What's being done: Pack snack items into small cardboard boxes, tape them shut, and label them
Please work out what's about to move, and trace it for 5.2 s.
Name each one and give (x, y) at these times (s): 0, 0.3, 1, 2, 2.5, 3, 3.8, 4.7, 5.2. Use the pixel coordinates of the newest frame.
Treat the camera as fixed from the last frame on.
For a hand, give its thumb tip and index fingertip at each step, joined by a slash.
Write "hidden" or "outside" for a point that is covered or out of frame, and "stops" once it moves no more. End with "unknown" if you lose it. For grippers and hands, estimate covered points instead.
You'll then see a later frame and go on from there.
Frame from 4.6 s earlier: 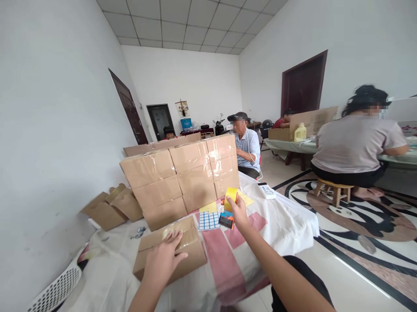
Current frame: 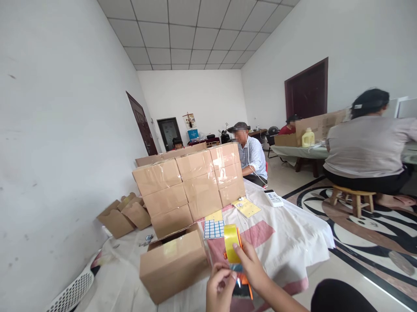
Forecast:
orange and blue tape dispenser with yellow roll: (235, 258) (235, 259) (230, 252) (244, 237) (244, 236) (245, 235) (244, 231) (243, 242) (236, 243)
strip of clear tape: hidden hidden hidden (246, 273) (247, 280) (247, 275) (243, 279) (239, 277) (241, 284)
left hand: (235, 270)/(236, 279) (234, 271)/(237, 280) (225, 259)/(226, 271) unknown
right hand: (234, 242)/(226, 242) (239, 239)/(231, 241) (235, 236)/(230, 250) (251, 216)/(242, 224) (239, 222)/(238, 223) (242, 221)/(240, 222) (242, 221)/(240, 221) (247, 220)/(240, 224) (241, 218)/(233, 227)

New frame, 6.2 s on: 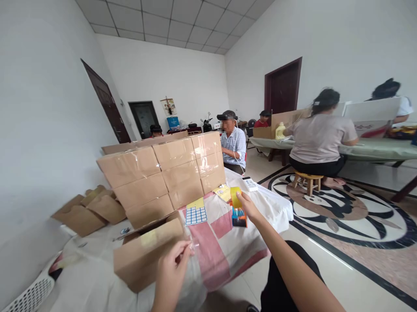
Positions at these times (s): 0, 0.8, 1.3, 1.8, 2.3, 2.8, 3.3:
orange and blue tape dispenser with yellow roll: (238, 206) (205, 214) stops
strip of clear tape: (192, 258) (155, 278) (154, 275) (148, 242) (150, 229) (155, 228) (150, 234)
left hand: (191, 246)/(191, 248) (153, 260)/(155, 260) (142, 271)/(142, 259) (133, 245)/(143, 231) (145, 256)/(145, 239) stops
right hand: (235, 191)/(231, 196) (189, 220)/(189, 216) (162, 265)/(160, 271) (142, 233)/(149, 234) (157, 218)/(158, 219) (164, 213)/(166, 213) (162, 220)/(163, 221)

